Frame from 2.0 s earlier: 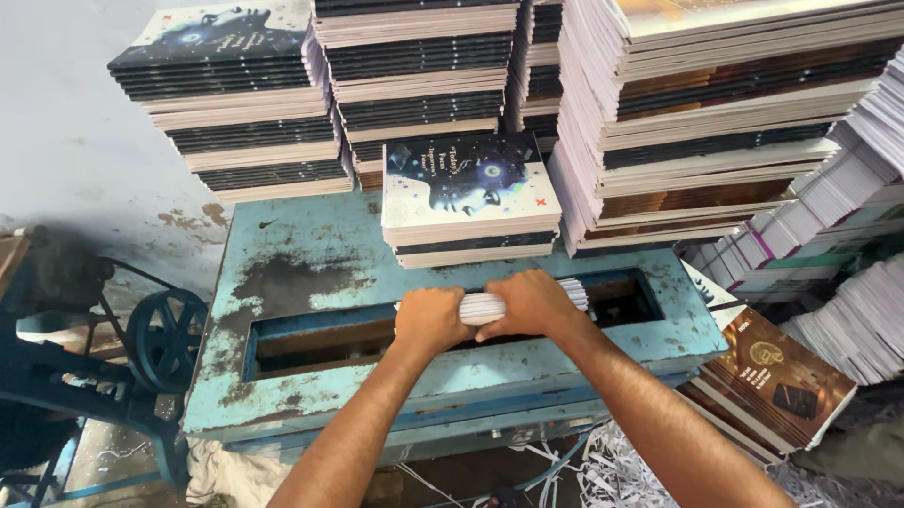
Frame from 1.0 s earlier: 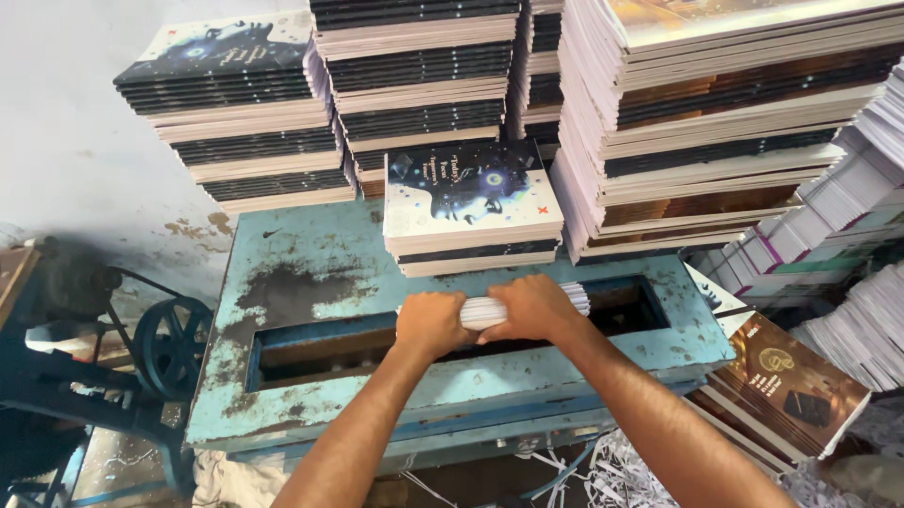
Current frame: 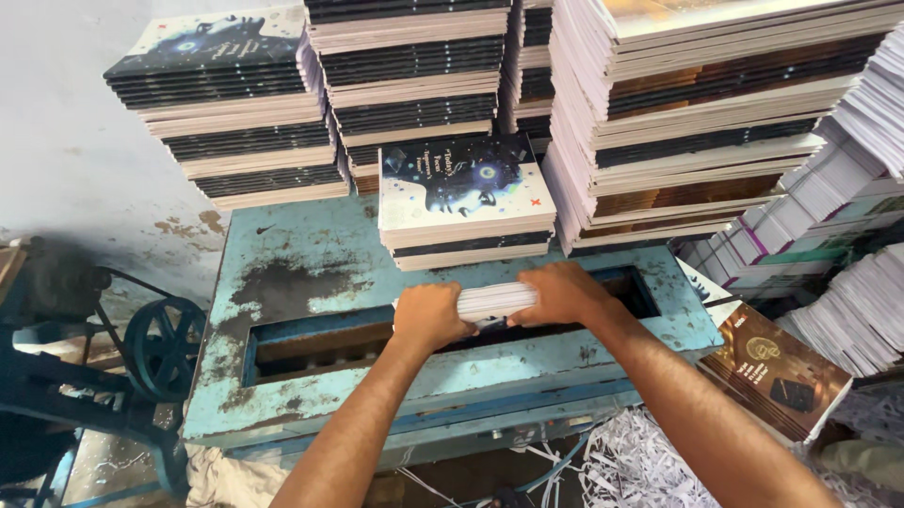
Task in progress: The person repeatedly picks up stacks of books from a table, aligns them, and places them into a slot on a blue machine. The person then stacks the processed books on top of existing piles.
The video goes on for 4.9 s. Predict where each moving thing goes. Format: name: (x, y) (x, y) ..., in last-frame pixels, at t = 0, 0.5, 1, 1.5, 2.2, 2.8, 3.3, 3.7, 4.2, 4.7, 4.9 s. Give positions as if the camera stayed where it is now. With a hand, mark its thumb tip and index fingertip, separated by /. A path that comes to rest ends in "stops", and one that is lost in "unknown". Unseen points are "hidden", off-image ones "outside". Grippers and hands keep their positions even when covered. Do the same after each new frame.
bundle of blue face-cover notebooks: (492, 303) (491, 305) (494, 302) (496, 302) (494, 303) (494, 305) (494, 304) (482, 303) (463, 267) (442, 222) (444, 175)
left hand: (474, 334)/(452, 306) (495, 335)/(472, 258) (496, 329)/(477, 292) (500, 325)/(476, 296) (498, 324)/(475, 296) (493, 329)/(477, 288) (497, 329)/(478, 300) (486, 327)/(464, 300) (436, 266)/(417, 251) (414, 182)/(411, 182) (369, 71)/(362, 75)
right hand: (512, 324)/(525, 289) (514, 322)/(529, 289) (514, 320)/(529, 288) (515, 320)/(530, 288) (514, 320)/(529, 286) (515, 320)/(529, 288) (516, 323)/(530, 288) (551, 316)/(569, 293) (495, 338)/(492, 334) (467, 277)/(471, 254) (472, 221)/(475, 203)

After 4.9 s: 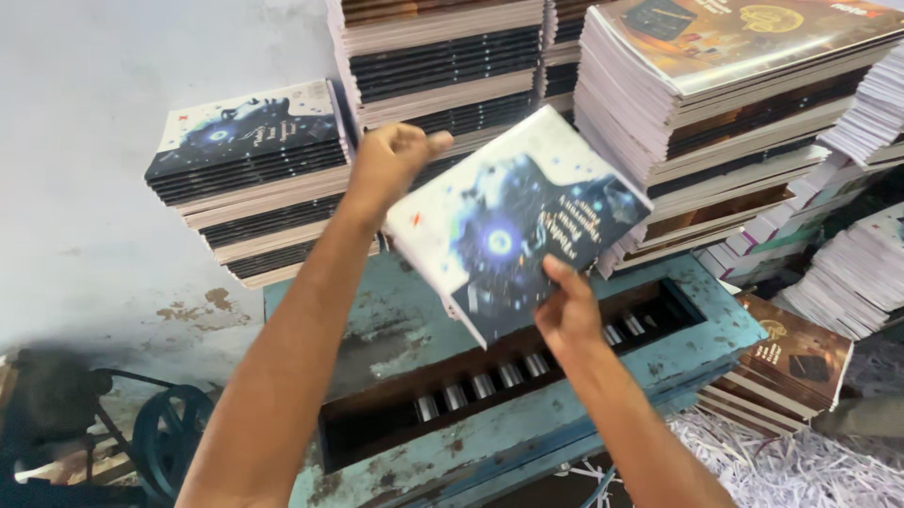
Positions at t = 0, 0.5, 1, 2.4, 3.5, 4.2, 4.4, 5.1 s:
bundle of blue face-cover notebooks: (247, 137) (247, 137) (247, 137) (247, 137) (247, 197) (337, 311) (345, 319) (320, 317)
left hand: (445, 142)/(427, 144) (363, 184)/(361, 190) (329, 210)/(327, 212) (175, 203)/(174, 200) (154, 248)/(173, 245) (259, 357)/(257, 325) (270, 362)/(268, 331) (242, 343)/(170, 305)
right hand: (551, 265)/(543, 247) (517, 229)/(521, 229) (516, 232)/(513, 236) (366, 202)/(368, 161) (343, 187)/(352, 187) (408, 325)/(406, 301) (413, 325)/(411, 305) (411, 310)/(401, 296)

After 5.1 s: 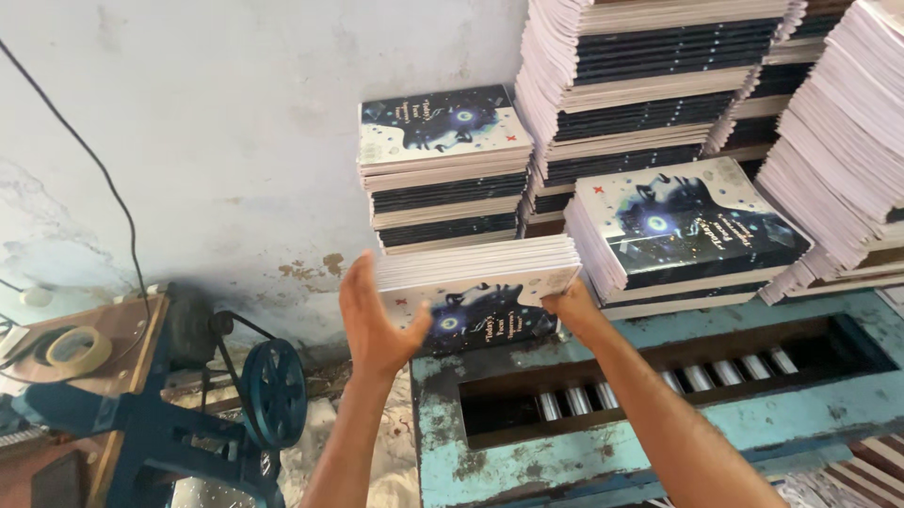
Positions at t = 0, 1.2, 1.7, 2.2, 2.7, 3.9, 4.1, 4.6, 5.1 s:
bundle of blue face-cover notebooks: (477, 294) (548, 347) (622, 367) (663, 360) (698, 353) (714, 359) stops
left hand: (418, 307)/(368, 260) (533, 365)/(515, 333) (606, 385)/(590, 355) (644, 383)/(625, 357) (676, 377)/(657, 350) (682, 379)/(664, 352) (682, 379)/(664, 351) (683, 383)/(662, 353) (686, 387)/(664, 355)
right hand: (545, 300)/(536, 284) (610, 366)/(603, 332) (674, 381)/(659, 343) (722, 363)/(712, 328) (759, 361)/(752, 315) (676, 490)/(674, 476) (677, 494)/(672, 477) (680, 493)/(671, 492) (742, 465)/(728, 464)

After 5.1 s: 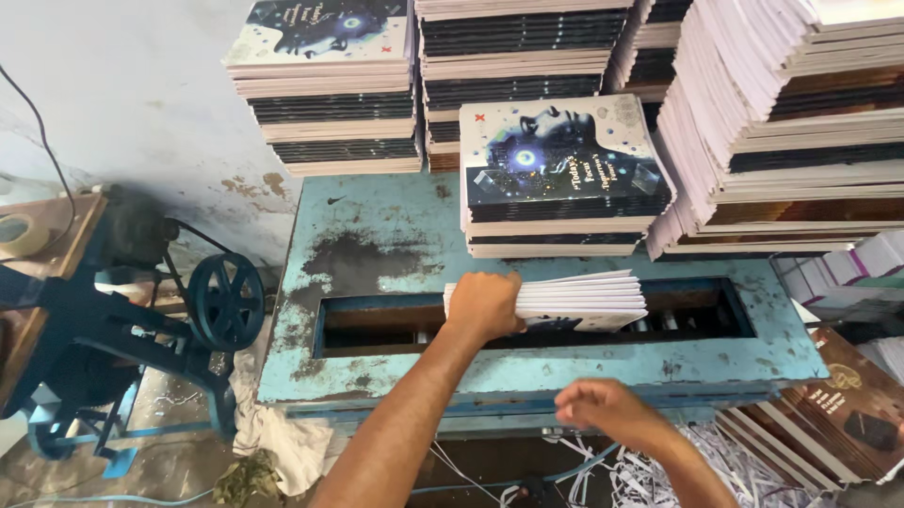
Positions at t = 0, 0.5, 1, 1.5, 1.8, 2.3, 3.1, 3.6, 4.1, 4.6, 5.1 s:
right hand: (569, 409)/(562, 408) (545, 333)/(539, 278) (537, 327)/(536, 290) stops

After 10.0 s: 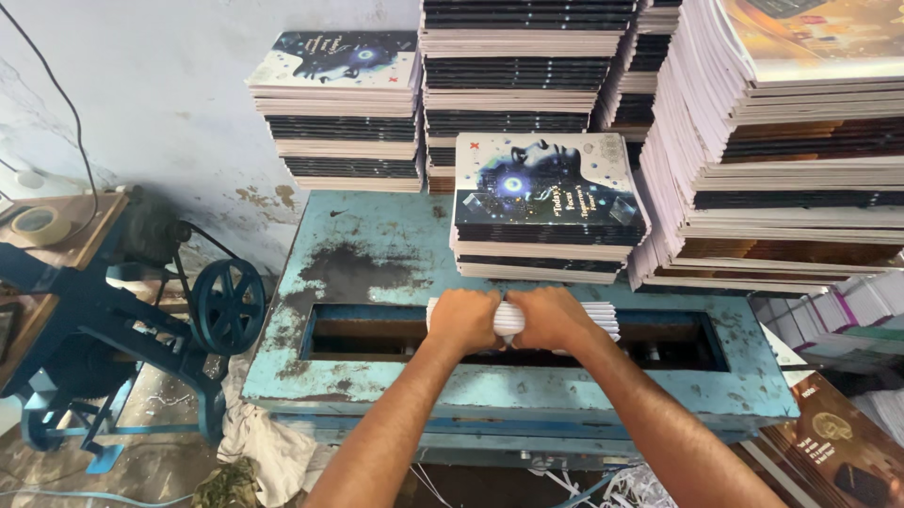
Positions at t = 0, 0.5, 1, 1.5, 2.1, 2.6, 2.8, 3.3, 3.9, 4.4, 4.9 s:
bundle of blue face-cover notebooks: (521, 320) (521, 322) (520, 328) (492, 312) (499, 238) (553, 162) (564, 163) (557, 171) (561, 178) stops
left hand: (500, 346)/(490, 311) (501, 347)/(490, 313) (501, 348)/(493, 315) (386, 275)/(390, 260) (377, 273)/(425, 284) (352, 229)/(385, 237) (337, 239)/(368, 248) (341, 248)/(363, 260) (270, 156)/(281, 153) (268, 111)/(277, 112) (239, 51)/(262, 87)
right hand: (517, 344)/(515, 310) (515, 345)/(515, 313) (517, 350)/(503, 314) (504, 332)/(504, 292) (545, 242)/(551, 230) (567, 174)/(576, 176) (570, 167)/(576, 176) (567, 177)/(571, 192) (488, 143)/(514, 179) (344, 135)/(347, 80) (347, 128)/(351, 76)

